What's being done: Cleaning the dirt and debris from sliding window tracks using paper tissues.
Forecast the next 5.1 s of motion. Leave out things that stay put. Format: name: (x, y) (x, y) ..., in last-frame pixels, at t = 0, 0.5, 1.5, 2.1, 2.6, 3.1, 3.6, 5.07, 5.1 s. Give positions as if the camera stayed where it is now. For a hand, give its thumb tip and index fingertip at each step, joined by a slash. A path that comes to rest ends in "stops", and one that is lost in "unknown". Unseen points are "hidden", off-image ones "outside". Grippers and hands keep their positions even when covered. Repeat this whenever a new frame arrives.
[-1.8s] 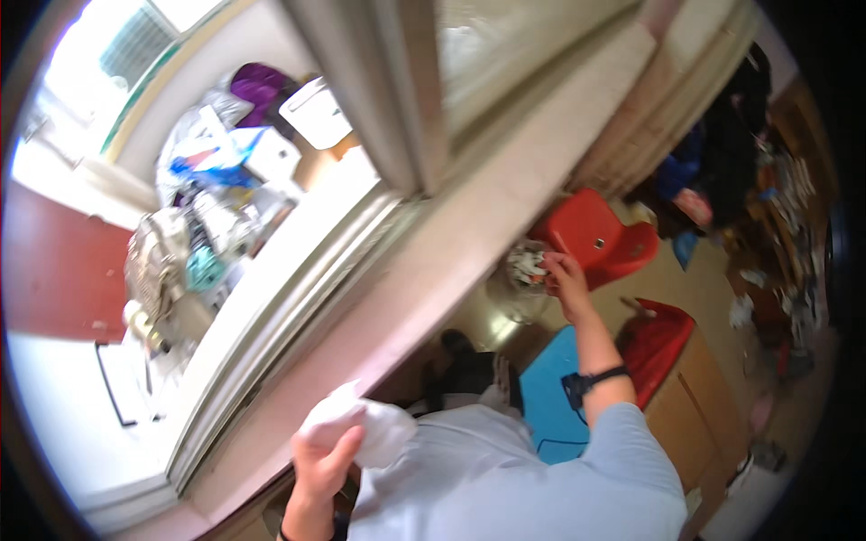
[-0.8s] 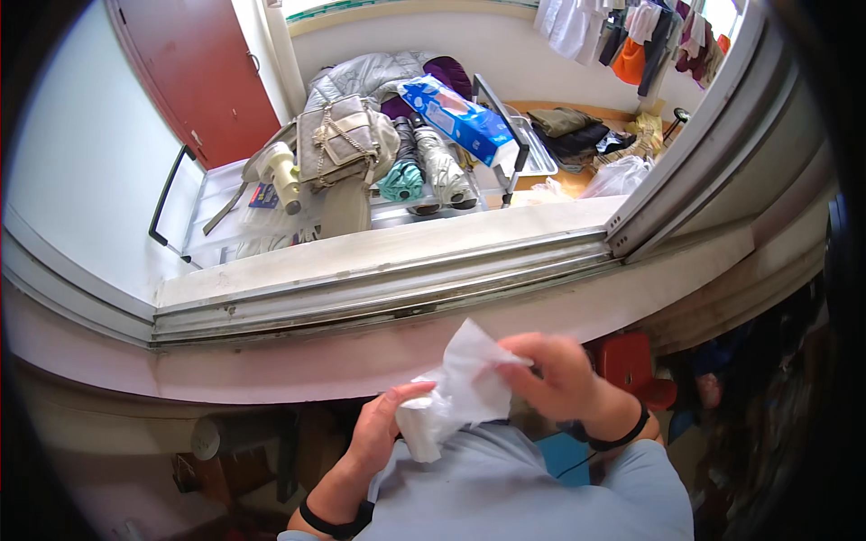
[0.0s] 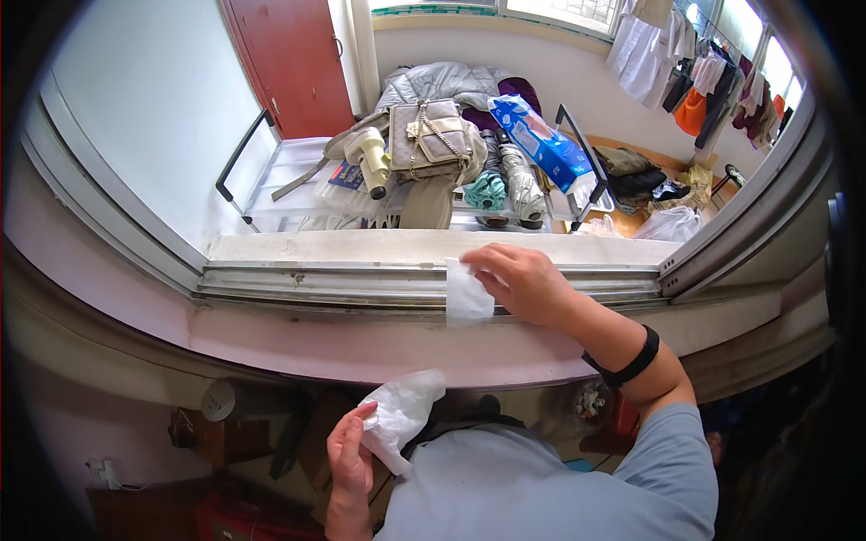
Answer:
large white paper tissue: (399, 414) (399, 411) (400, 411) (400, 412) (394, 414) (395, 416) (396, 417) (374, 421) (372, 421)
small torn tissue piece: (467, 293) (460, 309) (451, 310) (459, 313) (466, 314) (497, 311) hidden hidden hidden
right hand: (479, 280)/(470, 267) (482, 327)/(475, 320) (478, 321)/(460, 310) (484, 318)/(468, 312) (495, 310)/(483, 308) (521, 309)/(514, 309) (468, 316)/(461, 312) (390, 308)/(382, 308) (387, 308)/(379, 307)

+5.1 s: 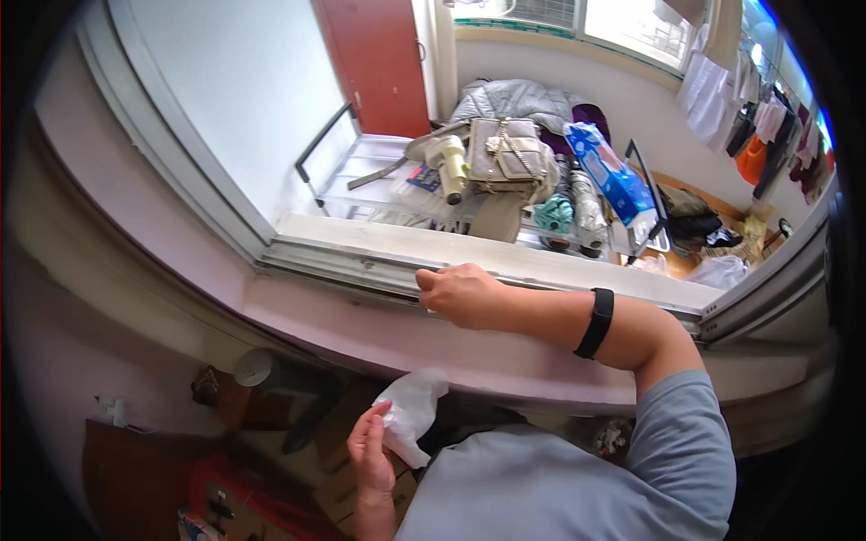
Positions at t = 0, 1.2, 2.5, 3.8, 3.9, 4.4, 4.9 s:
large white paper tissue: (410, 411) (352, 430) (339, 429) (362, 441) (364, 440) (369, 441) (473, 431)
small torn tissue piece: hidden hidden hidden hidden hidden (423, 286) (647, 413)
left hand: (374, 420)/(386, 404) (324, 418)/(334, 407) (315, 421)/(324, 410) (334, 425)/(345, 413) (337, 426)/(348, 414) (342, 422)/(355, 410) (455, 423)/(469, 403)
right hand: (445, 307)/(437, 306) (281, 265)/(279, 266) (268, 263)/(270, 264) (362, 280)/(360, 277) (366, 278)/(365, 276) (426, 284)/(425, 280) (652, 408)/(650, 403)

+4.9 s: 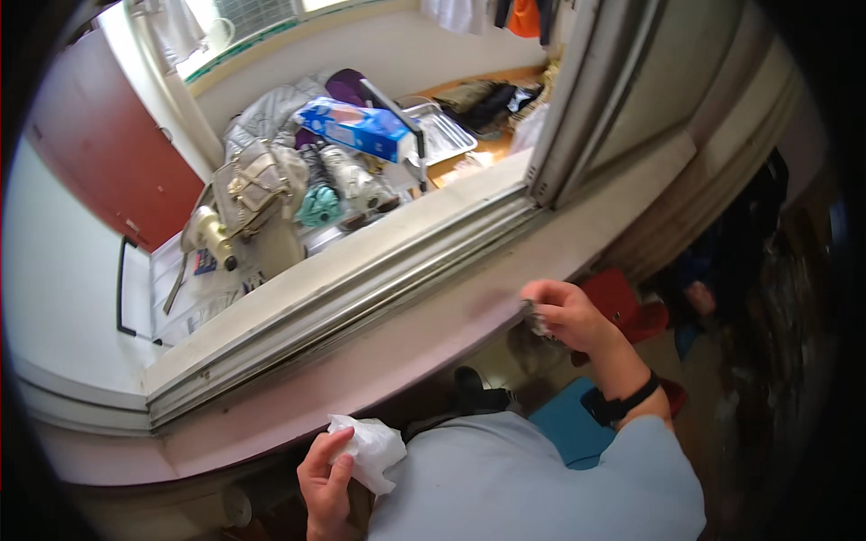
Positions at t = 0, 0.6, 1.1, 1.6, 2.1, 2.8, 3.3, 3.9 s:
large white paper tissue: (372, 450) (483, 389) (509, 358) (414, 383) (388, 379) (350, 391) (350, 373) (344, 375)
left hand: (350, 454)/(350, 429) (460, 382)/(461, 363) (494, 396)/(481, 332) (388, 384)/(364, 332) (322, 378)/(338, 350) (292, 369)/(301, 327) (346, 385)/(318, 363) (272, 377)/(288, 368)
right hand: (538, 311)/(532, 308) (600, 345)/(603, 343) (542, 376)/(518, 343) (450, 372)/(432, 368) (402, 342)/(392, 350) (374, 379)/(348, 355) (349, 363)/(364, 356) (378, 347)/(378, 350)

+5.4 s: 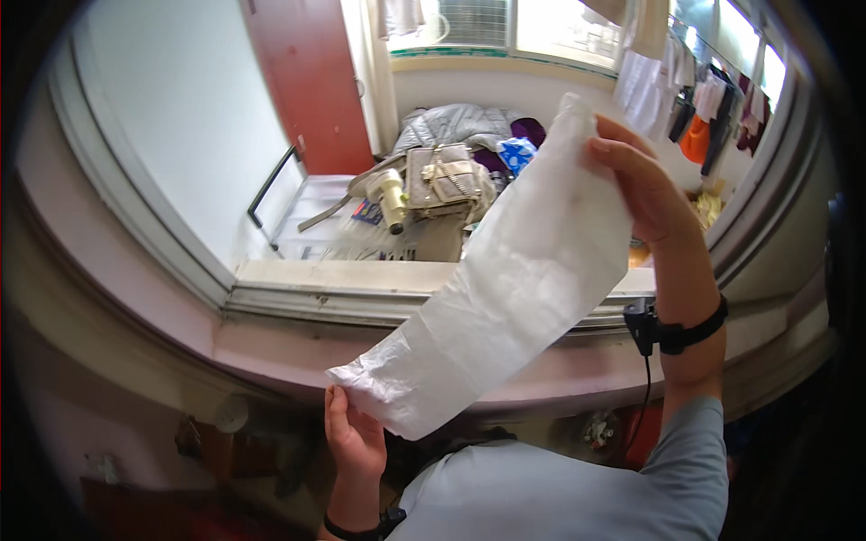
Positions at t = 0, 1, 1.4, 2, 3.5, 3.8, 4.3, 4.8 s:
large white paper tissue: (507, 284) (312, 227) (331, 323) (281, 315) (357, 349) (359, 358) (301, 379) (311, 424)
small torn tissue piece: hidden hidden hidden hidden hidden (376, 302) (463, 295) (607, 289)
left hand: (335, 391)/(345, 376) (229, 389)/(249, 251) (262, 278)/(293, 245) (170, 246)/(199, 226) (352, 346)/(346, 325) (365, 343)/(355, 325) (256, 377)/(254, 354) (268, 416)/(268, 397)
right hand: (596, 135)/(563, 129) (234, 154)/(213, 118) (316, 124)/(287, 169) (367, 375)/(350, 373) (364, 341)/(354, 314) (380, 336)/(367, 312) (470, 278)/(457, 262) (611, 272)/(605, 262)

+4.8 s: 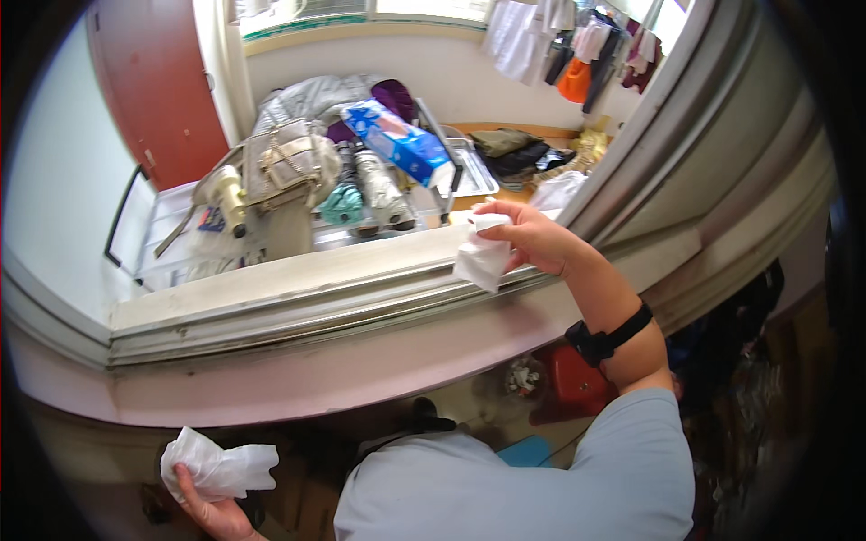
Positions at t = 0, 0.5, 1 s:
large white paper tissue: (216, 467) (237, 433) (235, 428)
small torn tissue piece: (482, 253) (547, 258) (544, 258)
left hand: (175, 472)/(171, 450) (199, 428)/(195, 406) (194, 425)/(194, 401)
right hand: (482, 234)/(475, 222) (565, 258)/(552, 245) (562, 255)/(550, 242)

